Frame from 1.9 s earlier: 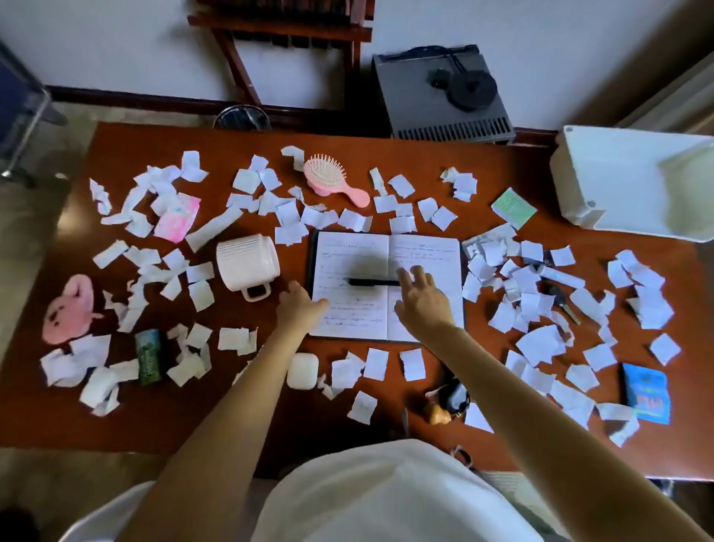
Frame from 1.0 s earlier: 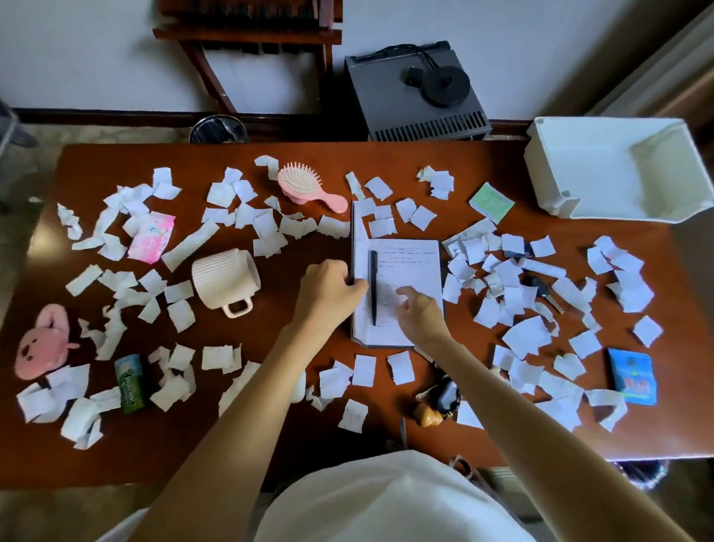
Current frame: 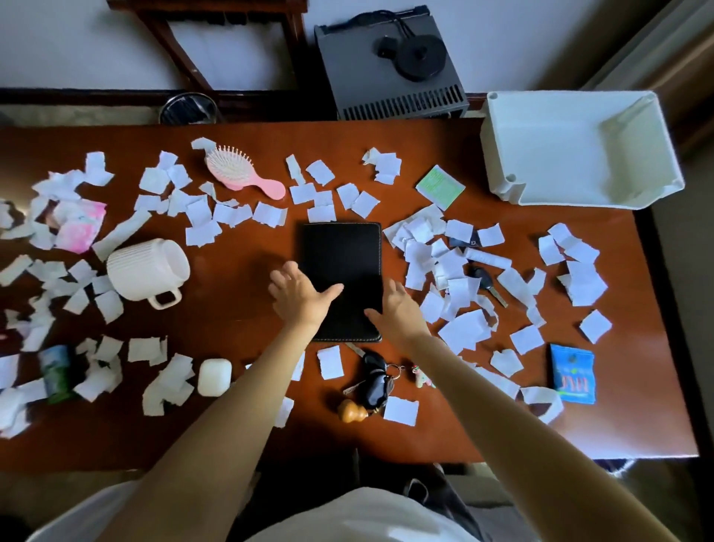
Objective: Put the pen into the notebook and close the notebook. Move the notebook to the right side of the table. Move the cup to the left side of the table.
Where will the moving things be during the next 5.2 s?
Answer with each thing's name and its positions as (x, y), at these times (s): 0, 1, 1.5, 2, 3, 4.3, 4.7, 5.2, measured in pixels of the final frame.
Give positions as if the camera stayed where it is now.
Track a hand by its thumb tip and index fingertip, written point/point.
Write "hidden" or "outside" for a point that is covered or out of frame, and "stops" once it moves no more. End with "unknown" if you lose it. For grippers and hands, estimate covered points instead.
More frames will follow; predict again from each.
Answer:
black notebook: (340, 280) (478, 271) (635, 292) (606, 276) (569, 273) (584, 269) stops
ribbed pale pink mug: (147, 270) (147, 270) hidden hidden hidden (148, 266) (195, 270) (206, 273)
left hand: (336, 282)/(295, 267) (484, 275)/(450, 245) (638, 299)/(613, 277) (608, 288)/(586, 270) (571, 288)/(548, 269) (145, 273)/(137, 263) (187, 308)/(193, 288) (172, 283)/(175, 270)
right hand: (365, 307)/(375, 282) (517, 289)/(518, 286) (701, 305)/(703, 290) (668, 279)/(674, 275) (624, 279)/(637, 273) (175, 279)/(159, 240) (213, 295)/(229, 279) (206, 302)/(217, 252)

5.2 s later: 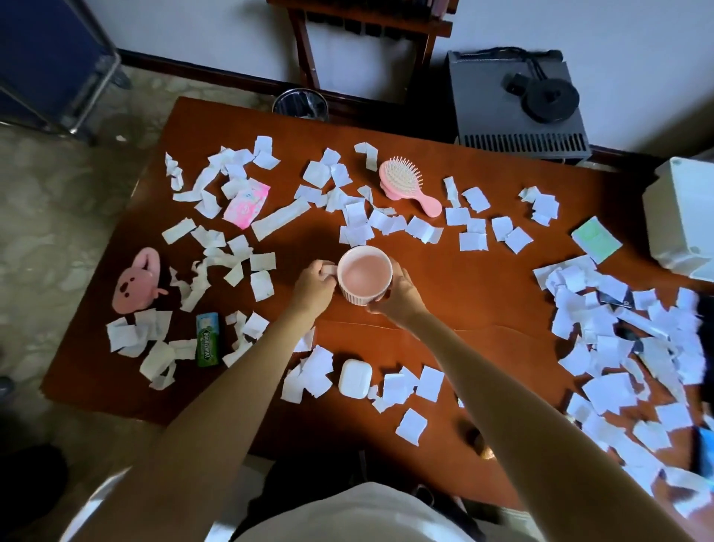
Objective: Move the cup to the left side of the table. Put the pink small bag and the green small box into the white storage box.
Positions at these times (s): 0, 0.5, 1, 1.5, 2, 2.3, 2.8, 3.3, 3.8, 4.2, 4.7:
ribbed pale pink mug: (364, 275) (255, 264) (94, 219) (140, 214) (154, 213) (154, 213) (154, 213) (154, 213) hidden hidden hidden
pink plush pouch: (137, 283) (137, 283) (137, 283) (137, 283) (137, 283) (140, 277) (134, 264) (260, 261) (582, 310) (712, 274) outside
green mint box: (207, 339) (207, 339) (207, 339) (207, 339) (207, 339) (207, 339) (208, 323) (348, 298) (645, 345) outside outside
left hand: (333, 278)/(331, 264) (205, 256)/(222, 242) (54, 211)/(72, 205) (112, 211)/(125, 202) (108, 223)/(101, 206) (157, 284)/(130, 263) (148, 289)/(124, 263) (278, 283)/(254, 244) (588, 334)/(551, 288) (708, 297)/(688, 249) outside
right hand: (362, 303)/(377, 257) (243, 301)/(272, 249) (88, 251)/(117, 206) (132, 236)/(162, 200) (185, 238)/(197, 197) (202, 285)/(218, 268) (197, 330)/(229, 316) (336, 301)/(358, 302) (619, 349)/(641, 359) outside outside

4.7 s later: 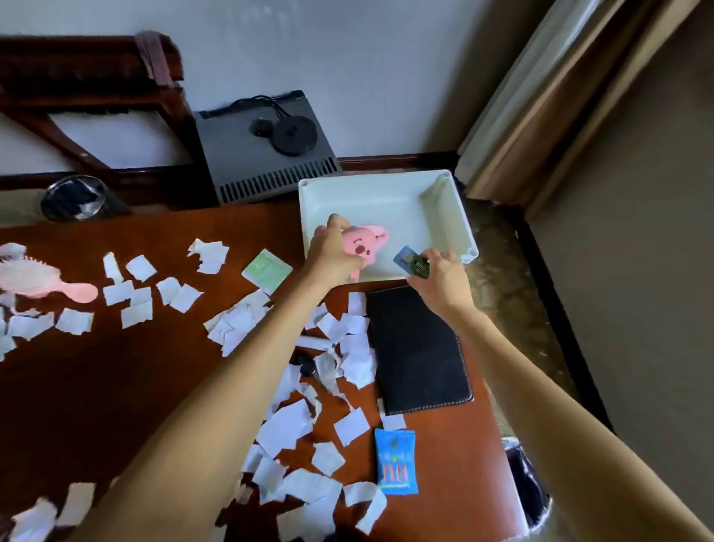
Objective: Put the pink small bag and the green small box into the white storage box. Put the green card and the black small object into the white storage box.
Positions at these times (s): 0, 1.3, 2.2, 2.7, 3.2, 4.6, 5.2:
pink plush pouch: (361, 242) (357, 234) (346, 207) stops
green mint box: (413, 263) (395, 246) (393, 216) (391, 199) stops
green card packet: (267, 270) (267, 270) (267, 270) (267, 270) (267, 270) (330, 324) (335, 336)
black key with dark tag: (305, 363) (305, 363) (305, 363) (305, 363) (305, 363) (302, 358) (290, 343)
left hand: (367, 260)/(350, 229) (362, 225)/(354, 201) (337, 248)/(345, 210) (343, 226)/(351, 197) (305, 208)/(303, 187) (300, 345)/(287, 337) (281, 336)/(277, 334)
right hand: (413, 278)/(423, 260) (414, 251)/(400, 237) (406, 222)/(400, 208) (396, 205)/(406, 187) (372, 224)/(369, 205) (339, 320)/(342, 311) (339, 320)/(346, 325)

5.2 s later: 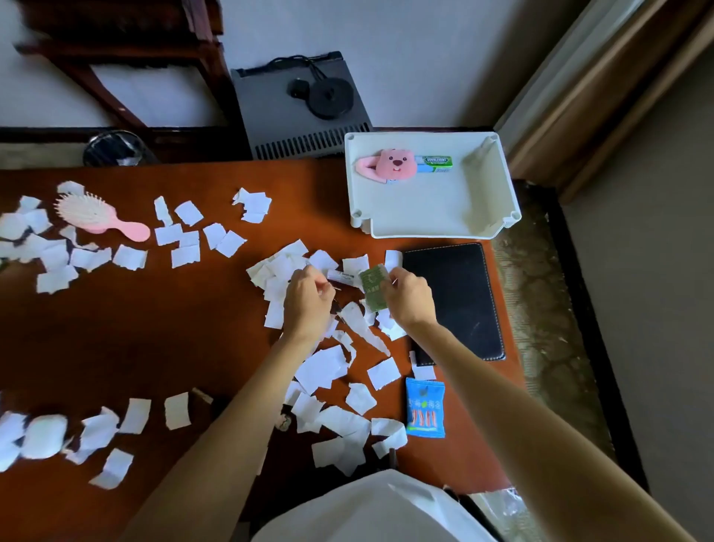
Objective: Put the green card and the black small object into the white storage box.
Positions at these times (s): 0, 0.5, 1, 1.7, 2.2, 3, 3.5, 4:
green card packet: (375, 287) (389, 260) (406, 191) (370, 196) stops
black key with dark tag: (332, 291) (357, 261) (355, 217) (353, 167) (390, 177) (372, 220) (376, 220) (381, 222)
left hand: (325, 282)/(321, 280) (355, 223)/(354, 225) (349, 135)/(354, 133) (341, 127)/(347, 122) (382, 142)/(390, 142) (340, 185)/(336, 184) (351, 185)/(347, 187) (311, 237)/(314, 231)
right hand: (381, 271)/(385, 279) (404, 240)/(405, 261) (424, 184)/(419, 192) (388, 184)/(394, 195) (393, 179)/(387, 191) (383, 218)/(385, 222) (385, 210)/(381, 203) (367, 248)/(364, 243)

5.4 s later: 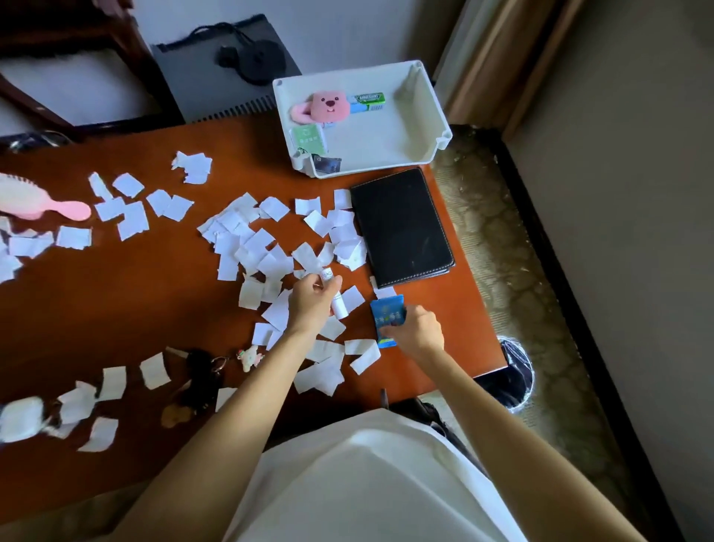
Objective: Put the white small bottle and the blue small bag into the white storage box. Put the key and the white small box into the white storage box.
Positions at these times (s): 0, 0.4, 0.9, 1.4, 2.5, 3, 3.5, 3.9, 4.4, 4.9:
small white tube bottle: (334, 293) (327, 240) (307, 129) (304, 126) (356, 169) stops
small blue packet: (388, 320) (376, 245) (362, 143) (342, 144) stops
key bunch with charms: (199, 383) (199, 383) (199, 383) (199, 383) (199, 383) (199, 383) (199, 383) (199, 370) (184, 324) (87, 350)
left hand: (336, 273)/(331, 282) (331, 214)/(328, 231) (304, 105)/(300, 122) (296, 102)/(287, 107) (324, 154)/(330, 151) (305, 129)/(317, 127) (175, 297)/(184, 289) (211, 362)/(205, 354) (175, 307)/(178, 306) (99, 319)/(110, 311)
right hand: (380, 327)/(401, 317) (373, 249)/(396, 246) (358, 143)/(377, 139) (342, 143)/(352, 146) (372, 160)/(367, 160) (370, 139)/(362, 137) (252, 293)/(240, 292) (240, 364)/(234, 344) (200, 349)/(185, 307) (139, 337)/(122, 340)

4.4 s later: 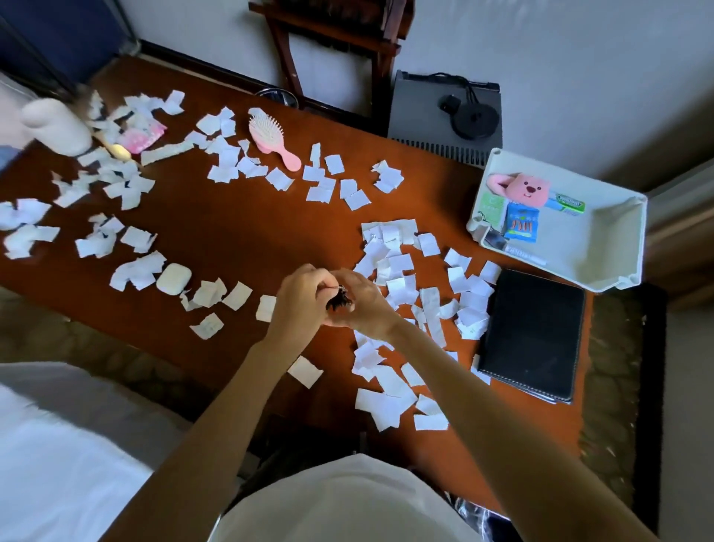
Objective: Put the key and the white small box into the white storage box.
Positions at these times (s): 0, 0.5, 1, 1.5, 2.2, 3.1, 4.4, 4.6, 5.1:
key bunch with charms: (338, 298) (271, 272) (219, 260) (261, 257) (541, 240) (557, 227) stops
white earbud case: (173, 278) (173, 278) (179, 274) (209, 263) (500, 227) (528, 203) (554, 250) (552, 249) (548, 248)
left hand: (329, 278)/(329, 278) (281, 253)/(289, 251) (186, 273)/(174, 253) (212, 267)/(208, 255) (511, 227)/(514, 215) (535, 201)/(534, 193) (519, 228)/(526, 230) (516, 232)/(523, 232) (518, 221)/(527, 225)
right hand: (318, 319)/(325, 279) (286, 280)/(277, 275) (241, 275)/(238, 267) (264, 268)/(273, 257) (543, 239)/(541, 229) (565, 214)/(563, 213) (561, 251)/(564, 249) (560, 250)/(566, 251) (568, 250)/(571, 240)

